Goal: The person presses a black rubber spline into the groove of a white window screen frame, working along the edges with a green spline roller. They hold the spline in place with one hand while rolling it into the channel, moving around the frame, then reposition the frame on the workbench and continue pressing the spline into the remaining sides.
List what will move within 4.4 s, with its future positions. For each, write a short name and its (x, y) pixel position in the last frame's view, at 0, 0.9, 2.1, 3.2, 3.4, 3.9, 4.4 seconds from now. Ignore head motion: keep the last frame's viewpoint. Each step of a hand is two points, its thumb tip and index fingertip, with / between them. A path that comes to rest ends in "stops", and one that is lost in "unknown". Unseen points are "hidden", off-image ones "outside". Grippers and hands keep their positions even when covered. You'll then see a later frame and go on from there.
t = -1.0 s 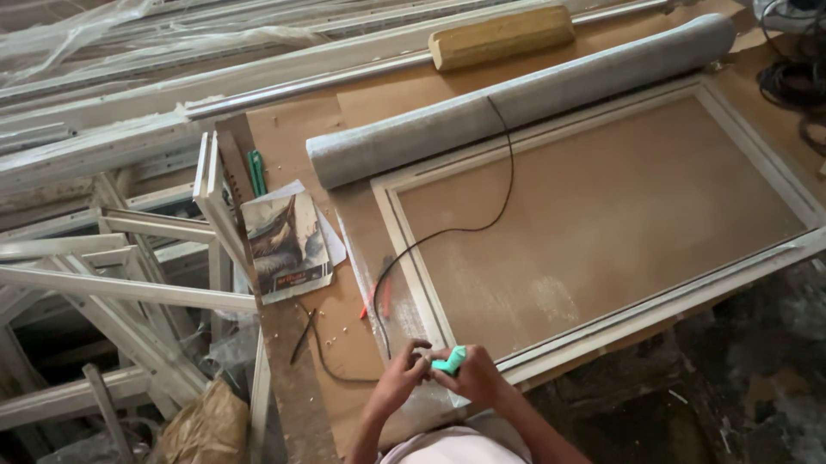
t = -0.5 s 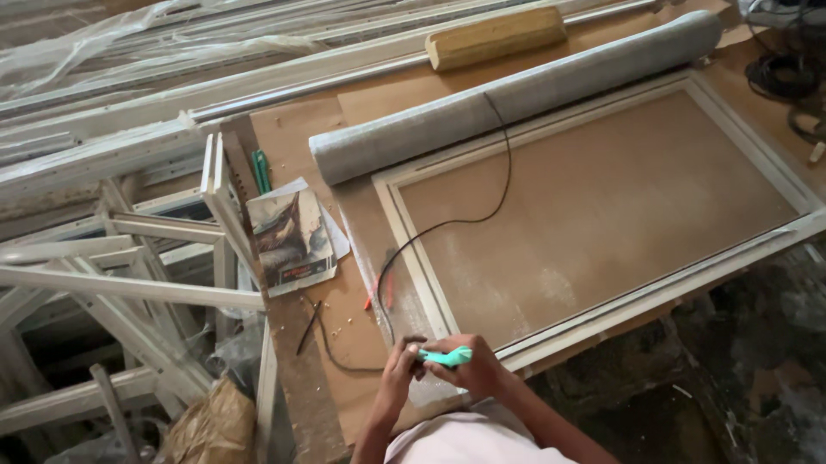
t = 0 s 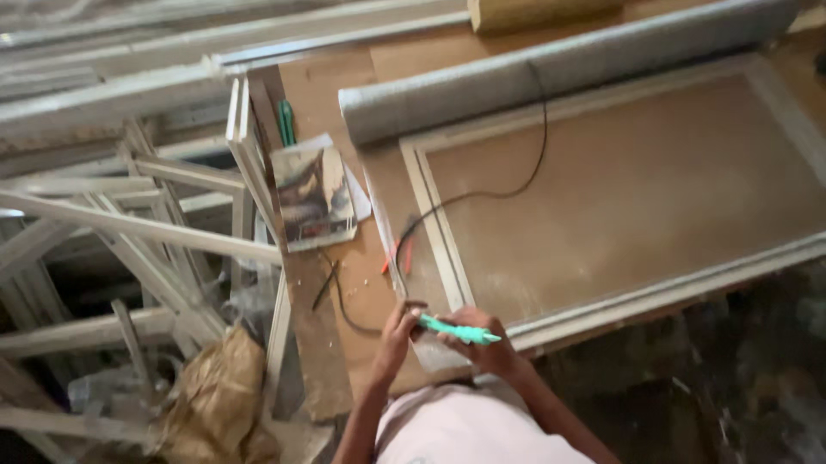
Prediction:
green spline roller: (458, 331) (429, 356) (446, 333) (472, 331) (475, 339) (473, 343) (474, 354)
long black rubber spline: (423, 215) (425, 218) (434, 202) (441, 197) (439, 197) (439, 199) (434, 203)
left hand: (418, 307)/(428, 304) (405, 324)/(410, 320) (437, 310)/(441, 307) (461, 310)/(466, 285) (457, 320)/(464, 290) (452, 327)/(468, 302) (453, 338)/(476, 320)
right hand: (440, 338)/(440, 320) (440, 382)/(441, 361) (451, 347)/(453, 331) (464, 333)/(474, 329) (463, 338)/(466, 332) (456, 347)/(459, 343) (458, 360)/(463, 353)

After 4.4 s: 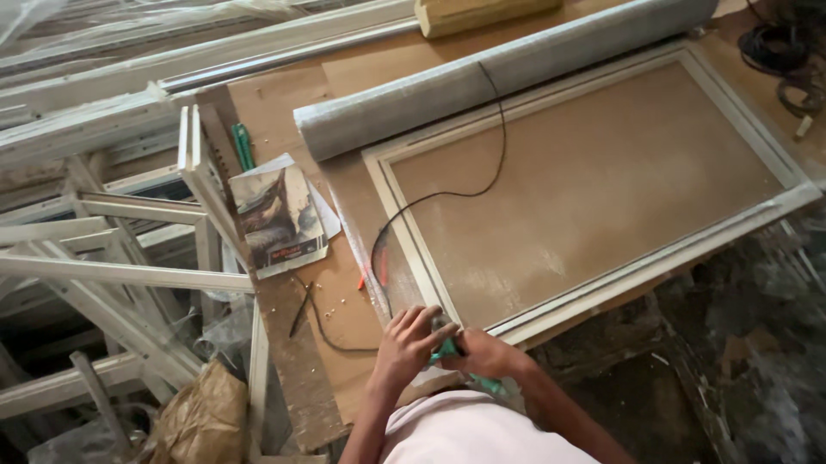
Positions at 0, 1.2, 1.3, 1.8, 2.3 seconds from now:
green spline roller: (458, 357) (479, 339) (497, 329) (501, 352) (501, 356)
long black rubber spline: (400, 211) (396, 221) (394, 223) (385, 239) (400, 251)
left hand: (435, 345)/(455, 324) (424, 348)/(430, 324) (430, 356)/(431, 334) (455, 377)/(460, 352) (456, 387)/(463, 368)
right hand: (443, 366)/(447, 358) (471, 354)/(485, 354) (491, 342)/(502, 344) (491, 359)/(506, 363) (490, 364)/(511, 368)

